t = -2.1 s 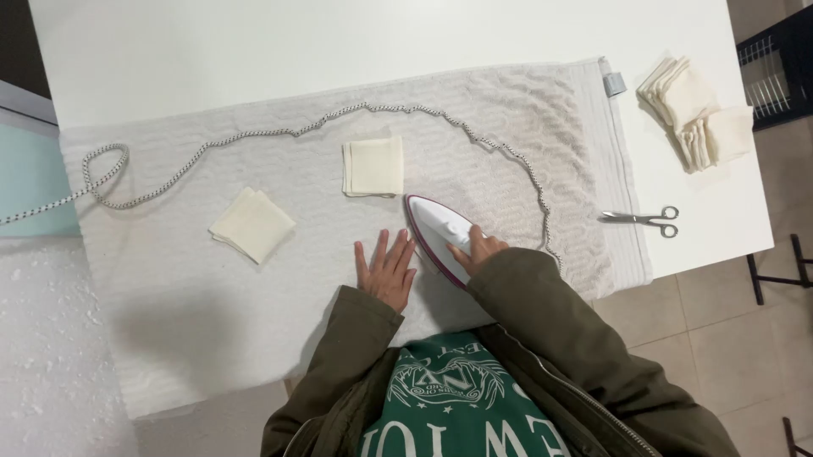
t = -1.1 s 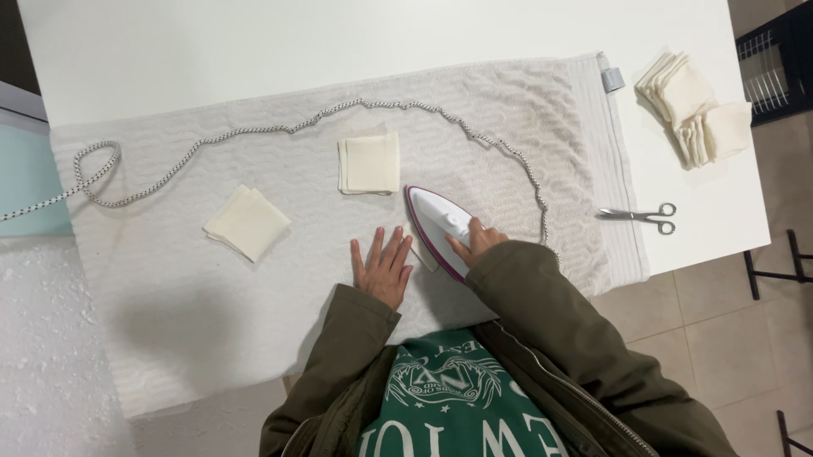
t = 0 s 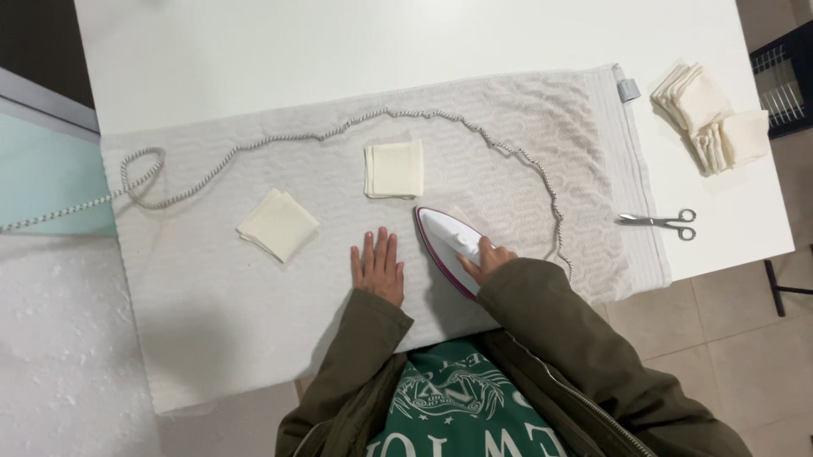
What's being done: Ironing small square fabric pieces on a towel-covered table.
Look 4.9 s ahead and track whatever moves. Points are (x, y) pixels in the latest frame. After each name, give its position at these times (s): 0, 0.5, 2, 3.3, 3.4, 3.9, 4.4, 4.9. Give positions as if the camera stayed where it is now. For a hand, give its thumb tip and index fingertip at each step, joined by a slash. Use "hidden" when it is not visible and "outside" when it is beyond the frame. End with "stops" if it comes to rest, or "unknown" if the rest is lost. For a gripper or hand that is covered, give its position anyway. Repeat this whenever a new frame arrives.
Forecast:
white and magenta iron: (456, 249) (449, 243) (456, 231) (456, 246) (454, 246) (453, 249) (453, 248) (457, 238)
left hand: (401, 265)/(392, 235) (405, 268)/(393, 234) (425, 277)/(424, 244) (421, 270)/(409, 237) (421, 271)/(409, 238) (421, 272)/(408, 238) (418, 269)/(406, 236) (409, 278)/(426, 242)
right hand: (459, 257)/(482, 247) (452, 251)/(477, 246) (458, 236)/(484, 233) (460, 255)/(485, 245) (455, 252)/(482, 244) (455, 257)/(480, 250) (455, 255)/(481, 246) (459, 242)/(486, 237)

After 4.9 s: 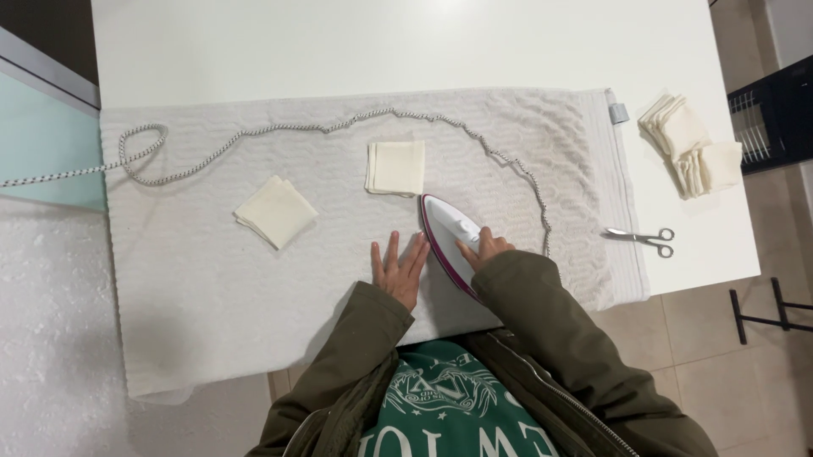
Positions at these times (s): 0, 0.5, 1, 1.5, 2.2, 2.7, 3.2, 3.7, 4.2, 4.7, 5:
white and magenta iron: (456, 241) (463, 238) (468, 237) (465, 240) (454, 245) (453, 247) (457, 236) (464, 234) (498, 238) (500, 231) (501, 229)
cream fabric square: (446, 243) (446, 243) (446, 243) (446, 243) (446, 243) (446, 243) (446, 243) (446, 243) (446, 243) (442, 243) (388, 207)
left hand: (406, 276)/(425, 242) (408, 276)/(425, 244) (410, 273)/(424, 241) (407, 272)/(424, 240) (418, 269)/(408, 235) (416, 269)/(415, 237) (416, 272)/(418, 239) (406, 263)/(416, 236) (431, 248)/(419, 234) (434, 253)/(424, 240) (388, 187)/(381, 179)
right hand: (457, 245)/(484, 242) (465, 240)/(491, 241) (470, 240)/(496, 237) (469, 245)/(492, 242) (457, 251)/(480, 241) (456, 255)/(481, 249) (459, 240)/(484, 239) (466, 238)/(491, 236) (501, 236)/(526, 238) (503, 230)/(527, 233) (503, 229)/(526, 232)

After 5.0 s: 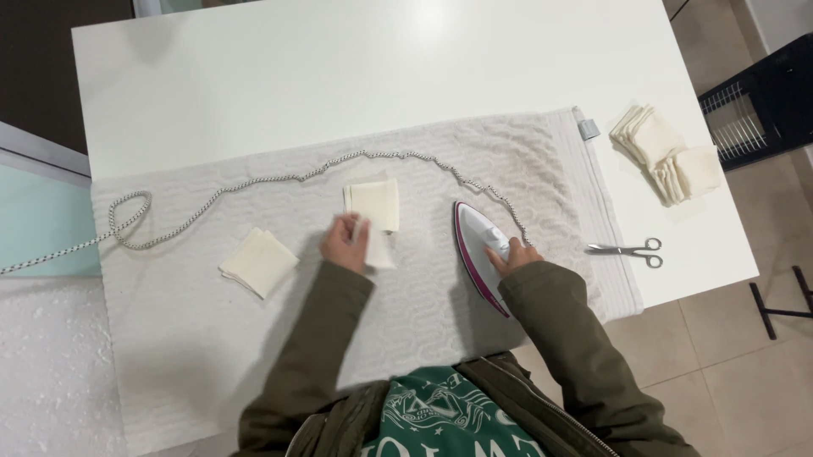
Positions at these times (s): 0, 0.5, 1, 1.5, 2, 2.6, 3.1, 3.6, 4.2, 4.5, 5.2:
white and magenta iron: (485, 251) (482, 253) (482, 251) (484, 245) (510, 252) (447, 283) (438, 286) (438, 284) (441, 282) (442, 282) (449, 273)
cream fabric square: (372, 244) (369, 208) stops
cream fabric square: (260, 263) (260, 263) (260, 263) (250, 259) (421, 267) (428, 273) (434, 279) stops
left hand: (370, 225)/(363, 218) (408, 206)/(392, 193) (356, 229)/(339, 201) (279, 275)/(274, 256) (392, 263)/(398, 261) (401, 301)/(407, 287) (381, 291)/(384, 285) (373, 285)/(377, 278) (375, 283)/(378, 279) (373, 283)/(378, 279) (396, 304)/(415, 284)
right hand: (487, 251)/(511, 251) (483, 253)/(508, 252) (482, 251)/(507, 250) (483, 245)/(508, 242) (511, 254)/(539, 255) (451, 294)/(472, 280) (442, 295)/(462, 287) (440, 295)/(460, 279) (445, 292)/(465, 277) (447, 292)/(468, 277) (454, 279)/(478, 270)

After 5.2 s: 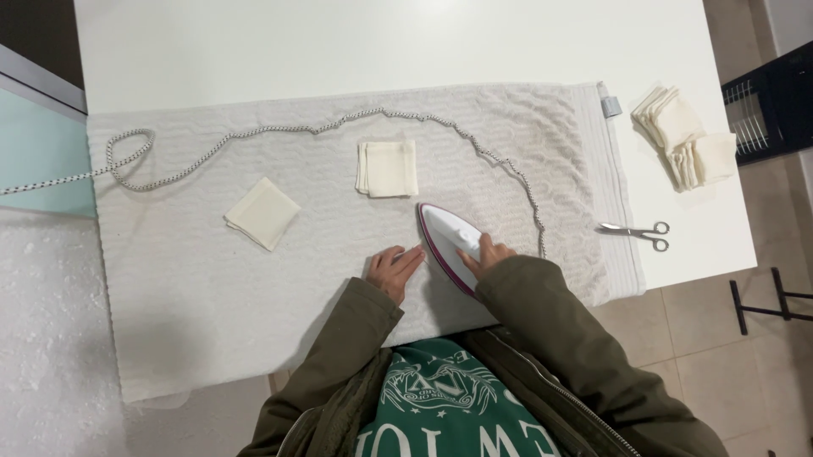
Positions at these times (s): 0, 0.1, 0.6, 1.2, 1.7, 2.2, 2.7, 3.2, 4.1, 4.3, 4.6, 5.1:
white and magenta iron: (455, 246) (452, 242) (455, 242) (449, 245) (445, 249) (438, 250) (438, 250) (447, 249) (457, 239) (458, 240) (457, 243) (445, 244)
right hand: (460, 253)/(483, 247) (458, 251)/(482, 245) (459, 248)/(482, 244) (452, 253)/(476, 244) (449, 258)/(472, 248) (442, 261)/(466, 251) (442, 262)/(466, 253) (451, 258)/(474, 252) (460, 243)/(485, 239) (462, 245)/(487, 241) (460, 246)/(484, 243) (448, 253)/(473, 249)

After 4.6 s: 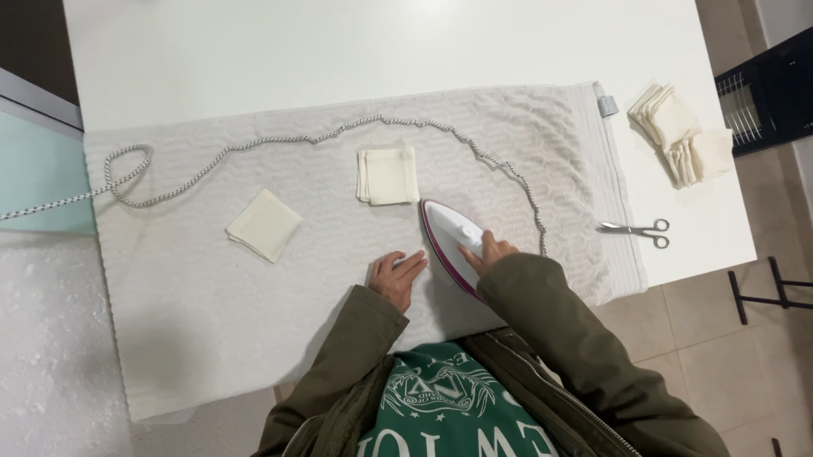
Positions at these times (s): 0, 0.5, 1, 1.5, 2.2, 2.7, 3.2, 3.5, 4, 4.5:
white and magenta iron: (457, 245) (445, 247) (451, 259) (490, 247) (507, 233) (505, 231) (504, 218) (504, 219) (505, 217) (509, 228)
cream fabric square: (444, 254) (444, 254) (444, 254) (444, 254) (425, 239) (402, 186) (389, 175) stops
cream fabric square: (264, 225) (264, 225) (264, 225) (264, 225) (264, 225) (264, 225) (264, 225) (238, 217) (254, 223) (428, 241)
left hand: (406, 278)/(422, 261) (401, 270)/(408, 253) (401, 273)/(412, 256) (423, 265)/(425, 249) (418, 248)/(407, 242) (384, 174)/(388, 162) (280, 184)/(275, 172) (242, 207)/(236, 204) (251, 202)/(244, 197) (407, 250)/(394, 232)
right hand: (460, 249)/(484, 244) (448, 256)/(473, 251) (457, 267)/(480, 259) (494, 248)/(518, 247) (510, 230)/(533, 228) (508, 229)/(532, 226) (507, 216)/(531, 215) (505, 216)/(530, 217) (505, 213)/(530, 215) (510, 224)/(535, 226)

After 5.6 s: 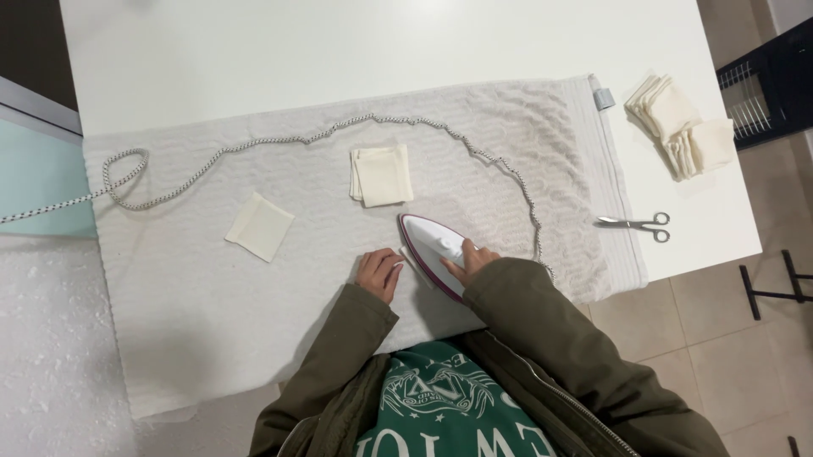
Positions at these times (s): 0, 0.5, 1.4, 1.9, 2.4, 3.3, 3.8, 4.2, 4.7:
white and magenta iron: (438, 254) (436, 259) (447, 246) (448, 242) (482, 250) (524, 249) (465, 253) (457, 243) (447, 239)
cream fabric square: (427, 258) (427, 258) (427, 258) (427, 258) (428, 264) (451, 263) (443, 256) (443, 256) hidden
left hand: (398, 266)/(400, 258) (391, 261)/(392, 255) (399, 271)/(411, 256) (399, 271)/(411, 255) (426, 242)/(434, 232) (450, 258)/(452, 240) (421, 273)/(429, 252) (421, 267)/(426, 245) (406, 258)/(410, 229)
right hand: (443, 262)/(466, 252) (440, 266)/(462, 254) (451, 253)/(476, 244) (450, 248)/(475, 243) (486, 255)/(510, 251) (528, 250)/(550, 255) (468, 259)/(493, 253) (457, 249)/(482, 251) (448, 250)/(475, 251)

